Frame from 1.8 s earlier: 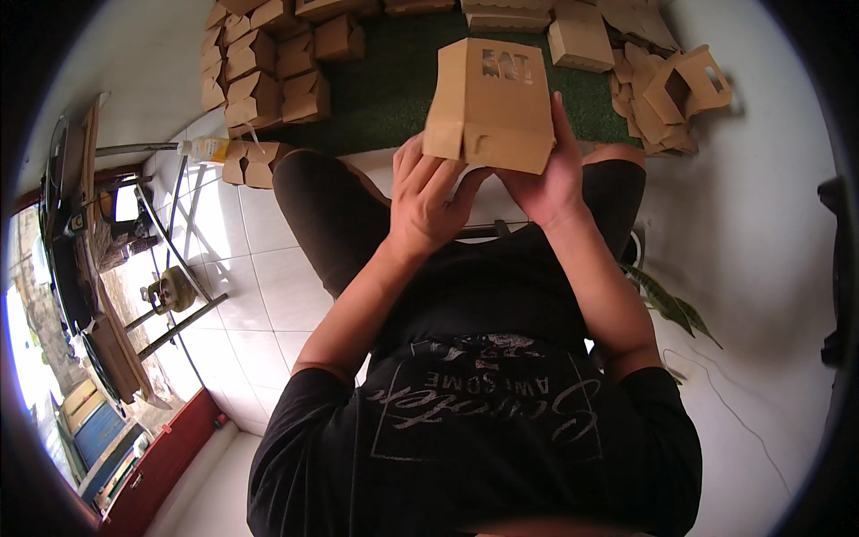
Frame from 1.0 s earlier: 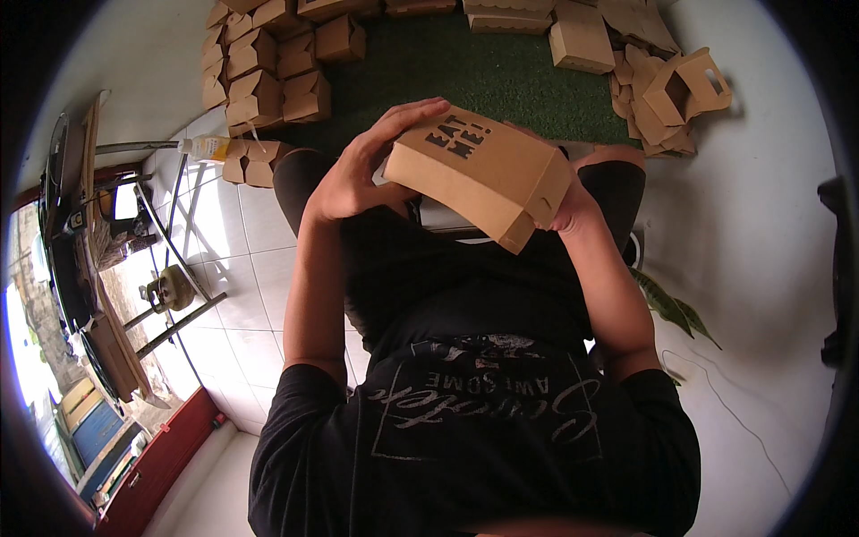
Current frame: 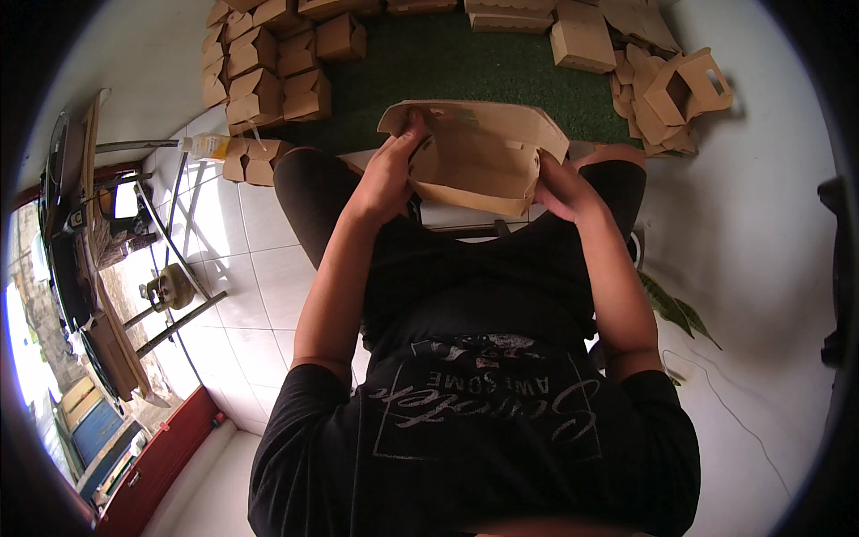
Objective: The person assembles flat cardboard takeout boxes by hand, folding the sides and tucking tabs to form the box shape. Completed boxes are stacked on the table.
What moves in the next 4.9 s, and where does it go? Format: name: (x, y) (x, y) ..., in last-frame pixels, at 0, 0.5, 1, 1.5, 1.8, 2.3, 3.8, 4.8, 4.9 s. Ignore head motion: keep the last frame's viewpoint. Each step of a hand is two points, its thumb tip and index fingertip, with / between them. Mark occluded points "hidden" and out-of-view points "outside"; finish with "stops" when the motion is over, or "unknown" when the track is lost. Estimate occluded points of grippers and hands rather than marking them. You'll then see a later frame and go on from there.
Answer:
brown cardboard "EAT ME!" takeout box: (476, 154) (484, 153) (486, 138) (472, 111) (463, 106) (470, 107) stops
left hand: (409, 111)/(445, 119) (418, 118)/(451, 124) (412, 110)/(427, 102) (416, 85)/(416, 74) (419, 88)/(420, 75) (431, 93)/(433, 73) (435, 98)/(416, 76) stops
right hand: (526, 135)/(499, 144) (537, 129)/(532, 108) (539, 119)/(533, 113) (518, 84)/(524, 72) (477, 65)/(475, 82) (445, 73)/(454, 78) (445, 100)/(452, 97) stops

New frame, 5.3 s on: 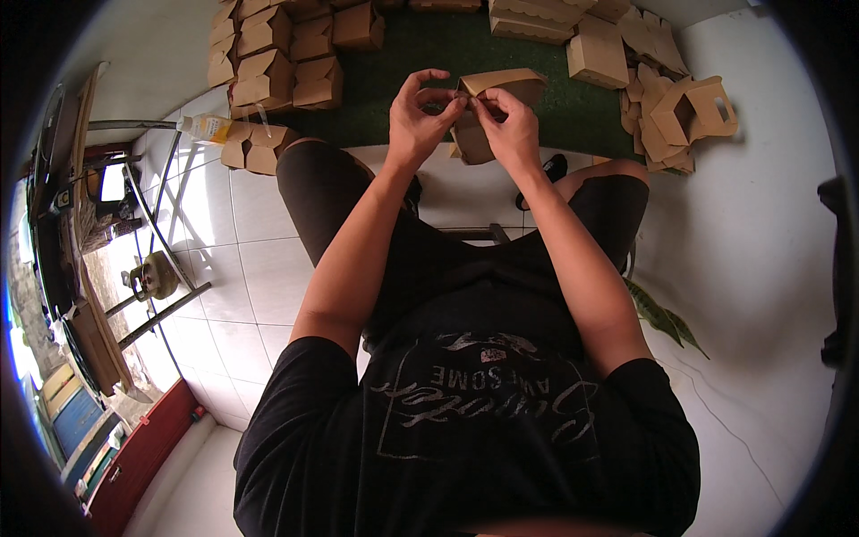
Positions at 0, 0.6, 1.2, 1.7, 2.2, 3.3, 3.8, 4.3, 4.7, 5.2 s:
left hand: (466, 101)/(446, 76) (468, 102)/(446, 77) (466, 102)/(440, 78) (466, 103)/(439, 79) (466, 102)/(435, 82) (467, 103)/(439, 82) (468, 102)/(438, 79) (473, 105)/(462, 94) (470, 106)/(457, 87) (470, 109)/(452, 87)

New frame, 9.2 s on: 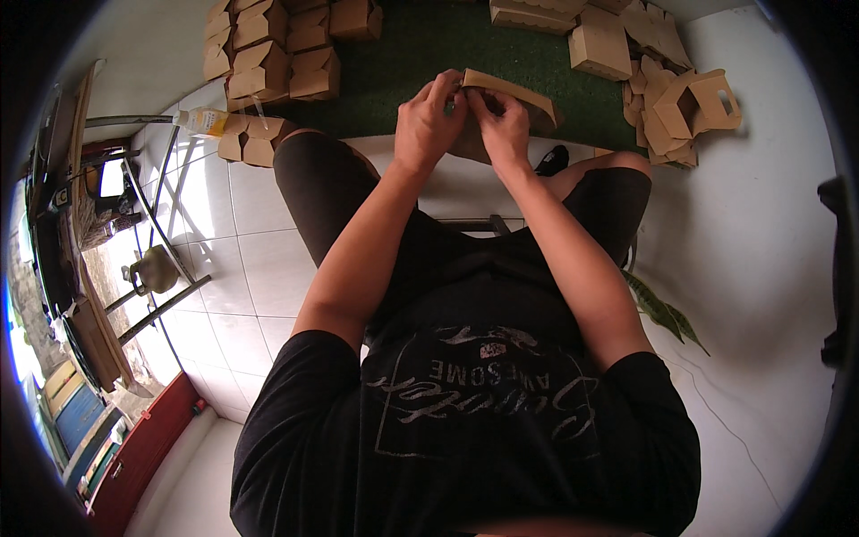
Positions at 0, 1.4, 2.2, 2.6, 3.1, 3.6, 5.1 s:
brown cardboard "EAT ME!" takeout box: (494, 115) (481, 132) (488, 137) (490, 141) (489, 130) (490, 128) (479, 112)
left hand: (461, 94)/(458, 74) (454, 94)/(450, 90) (479, 105)/(473, 80) (474, 102)/(467, 80) (460, 95)/(451, 73) (441, 93)/(424, 69) (490, 89)/(485, 95)
right hand: (469, 92)/(469, 88) (475, 126)/(477, 118) (502, 97)/(492, 86) (502, 100)/(485, 86) (506, 100)/(501, 62) (540, 94)/(546, 86) (514, 91)/(519, 87)

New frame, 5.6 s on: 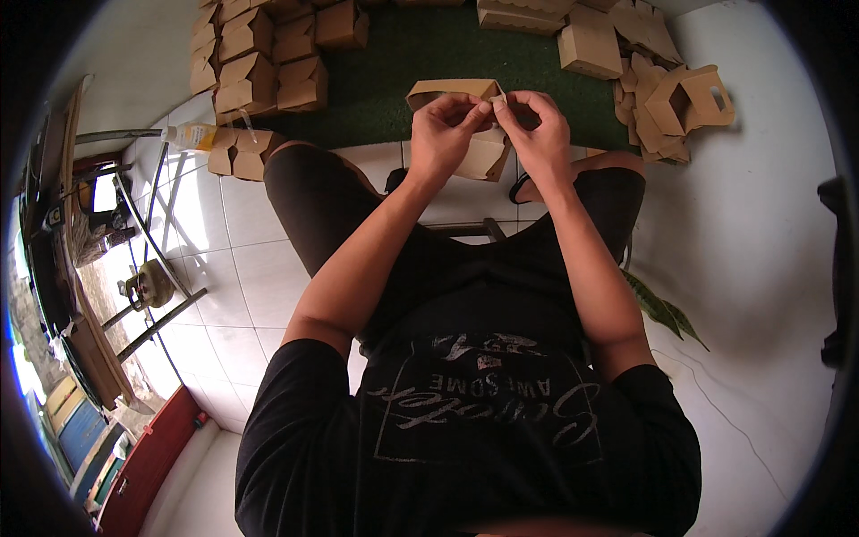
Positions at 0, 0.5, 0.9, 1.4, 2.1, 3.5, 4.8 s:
brown cardboard "EAT ME!" takeout box: (468, 126) (471, 126) (471, 127) (471, 126) (469, 126) (462, 122) (452, 138)
left hand: (486, 105)/(483, 105) (488, 107)/(486, 108) (489, 109)/(486, 109) (488, 109)/(486, 109) (489, 105)/(486, 105) (491, 107)/(489, 105) (506, 135)/(497, 124)
right hand: (496, 101)/(505, 98) (498, 102)/(508, 98) (498, 104)/(506, 101) (499, 106)/(506, 101) (499, 103)/(507, 99) (502, 110)/(504, 100) (516, 116)/(515, 97)

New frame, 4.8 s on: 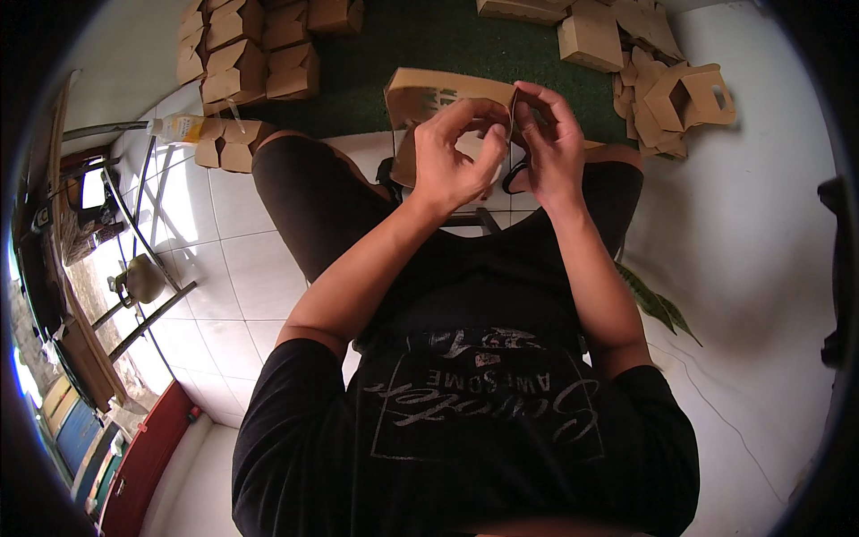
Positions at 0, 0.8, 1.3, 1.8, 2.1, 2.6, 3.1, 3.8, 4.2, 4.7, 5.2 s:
brown cardboard "EAT ME!" takeout box: (450, 128) (471, 80) (448, 73) (458, 81) (454, 79) (460, 75) (464, 80) (459, 97) (461, 93) (465, 84) (462, 82)
left hand: (507, 127)/(498, 114) (478, 111)/(481, 99) (485, 116)/(488, 98) (458, 91)/(458, 77) (420, 65)/(405, 32) (425, 61)/(411, 45) (424, 71)/(415, 51) (413, 104)/(423, 71) (419, 99)/(418, 66) (423, 92)/(417, 64) (434, 94)/(415, 65)
right hand: (517, 107)/(517, 88) (496, 118)/(520, 79) (494, 96)/(507, 75) (498, 88)/(503, 60) (499, 83)/(506, 49) (501, 69)/(514, 42) (509, 74)/(516, 53) (506, 109)/(503, 79) stops

